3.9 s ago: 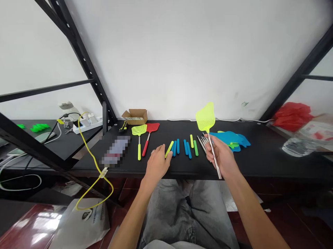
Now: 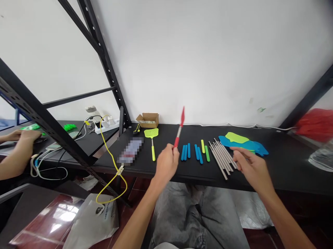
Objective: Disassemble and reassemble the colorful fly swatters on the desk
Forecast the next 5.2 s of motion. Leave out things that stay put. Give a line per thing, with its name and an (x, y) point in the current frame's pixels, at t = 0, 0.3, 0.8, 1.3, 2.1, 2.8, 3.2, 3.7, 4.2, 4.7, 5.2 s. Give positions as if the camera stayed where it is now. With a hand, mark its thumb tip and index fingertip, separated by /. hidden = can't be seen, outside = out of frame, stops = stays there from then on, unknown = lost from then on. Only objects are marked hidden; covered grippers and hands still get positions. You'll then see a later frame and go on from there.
red swatter head: (183, 116) (246, 139) (241, 139) (329, 143) (201, 142) (177, 152) (138, 136) (150, 141) (221, 141) (233, 133) (233, 133)
metal swatter rod: (179, 131) (227, 156) (225, 160) (288, 155) (231, 194) (223, 213) (231, 183) (212, 166) hidden hidden hidden
red handle grip: (176, 144) (212, 170) (217, 172) (222, 192) (179, 152) stops
yellow swatter head: (151, 133) (151, 133) (151, 133) (151, 133) (151, 133) (151, 133) (151, 133) (151, 133) (151, 133) (157, 128) (244, 145)
metal swatter rod: (152, 142) (152, 142) (152, 142) (152, 142) (152, 142) (152, 142) (152, 142) (152, 142) (152, 142) (157, 138) (218, 162)
yellow handle grip: (153, 154) (153, 154) (153, 154) (153, 154) (153, 154) (153, 154) (153, 154) (153, 154) (153, 154) (157, 147) (207, 170)
left hand: (175, 149)/(176, 154) (210, 176)/(208, 174) (216, 168)/(216, 183) (214, 182)/(216, 199) (202, 164)/(204, 160) (199, 161)/(205, 168) (160, 136)/(164, 140) (171, 143)/(177, 148) (179, 153)/(177, 155) (159, 150)/(160, 146) (207, 173)/(210, 176)
right hand: (235, 152)/(230, 150) (225, 153)/(217, 158) (225, 155)/(219, 164) (293, 144)/(290, 154) (211, 164)/(207, 165) (201, 170)/(202, 188) (217, 151)/(211, 154) (207, 141)/(205, 141) (232, 141)/(233, 137) (249, 149)/(242, 149) (219, 155)/(211, 163)

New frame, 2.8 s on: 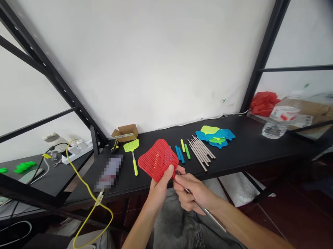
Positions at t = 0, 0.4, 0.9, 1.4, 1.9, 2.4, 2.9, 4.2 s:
red swatter head: (158, 160) (112, 156) (129, 156) (199, 136) (208, 126) stops
metal swatter rod: (203, 208) (210, 175) (193, 163) hidden hidden hidden hidden hidden
yellow swatter head: (131, 145) (131, 145) (131, 145) (131, 145) (135, 140) (212, 137) (218, 127) (236, 117)
metal swatter rod: (133, 155) (133, 155) (133, 155) (133, 155) (136, 152) (193, 160) (204, 155) (213, 153)
yellow handle grip: (135, 167) (135, 167) (135, 167) (135, 167) (137, 161) (184, 171) (195, 175) (160, 153)
left hand: (174, 165)/(182, 170) (129, 152)/(136, 155) (143, 156)/(152, 158) (157, 162)/(158, 163) (140, 164)/(141, 159) (185, 174)/(189, 176) (195, 168)/(199, 180) (159, 159)/(159, 155)
right hand: (176, 174)/(181, 191) (191, 150)/(187, 153) (184, 141)/(182, 141) (202, 136)/(204, 132) (215, 140)/(212, 141) (192, 153)/(188, 162) (204, 147)/(201, 157) (219, 134)/(216, 145)

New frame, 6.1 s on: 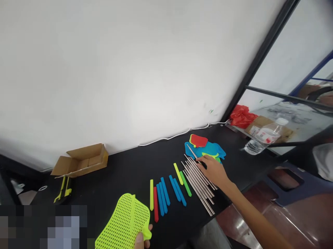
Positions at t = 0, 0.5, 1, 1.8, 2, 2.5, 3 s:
yellow swatter head: hidden hidden (117, 233) (147, 197) (139, 205) (137, 212) (138, 211)
metal swatter rod: (197, 158) (199, 162) (201, 166) hidden hidden hidden hidden
bunch of metal rods: (199, 183) (198, 183) (196, 183) (187, 184) (191, 186) stops
right hand: (200, 162)/(198, 160) (203, 179)/(199, 172) (204, 181)/(199, 173) (190, 191)/(186, 175) (196, 162)/(193, 154) (199, 156)/(198, 149) (198, 158)/(198, 148)

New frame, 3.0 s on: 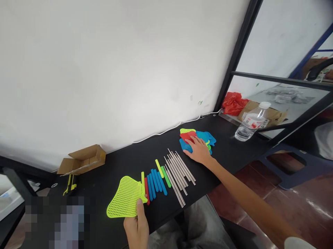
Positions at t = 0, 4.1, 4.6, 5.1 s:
red swatter head: (188, 136) (183, 146) stops
yellow swatter head: (127, 198) (199, 147) stops
left hand: (142, 200)/(143, 200) (196, 186)/(186, 168) stops

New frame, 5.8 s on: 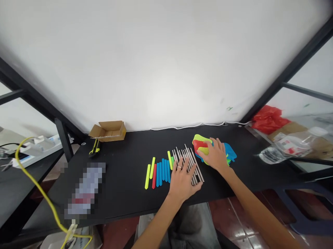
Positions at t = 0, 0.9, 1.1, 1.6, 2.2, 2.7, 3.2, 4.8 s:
yellow handle grip: (148, 176) (148, 176) (148, 176) (148, 176) (147, 170) (146, 165) (145, 168) hidden
yellow handle grip: (152, 167) (152, 167) (152, 167) (152, 167) (149, 162) (150, 161) (149, 161) (147, 166)
bunch of metal rods: (187, 164) (187, 164) (186, 164) (188, 165) (178, 163) stops
left hand: (202, 182)/(197, 165) (203, 184)/(199, 168) (206, 186)/(201, 170) (204, 188)/(199, 170) (175, 181)/(168, 164) (175, 183)/(169, 161) (173, 181)/(171, 164) (162, 180)/(156, 161)
right hand: (199, 150)/(203, 142) (199, 146)/(198, 141) (204, 160)/(202, 152) (207, 177)/(202, 170) (182, 182)/(179, 168) (177, 176)/(174, 163) (176, 178)/(172, 165) (174, 178)/(172, 163)

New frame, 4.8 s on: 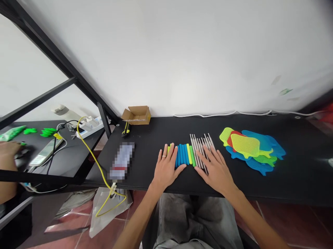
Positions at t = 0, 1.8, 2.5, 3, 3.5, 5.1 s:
metal swatter rod: hidden hidden hidden (215, 155) (215, 153) (228, 148)
right hand: (197, 167)/(196, 152) (212, 157)/(212, 145) (218, 156)/(216, 147) (218, 156)/(216, 149) (215, 154)/(216, 152) (229, 157)/(226, 161)

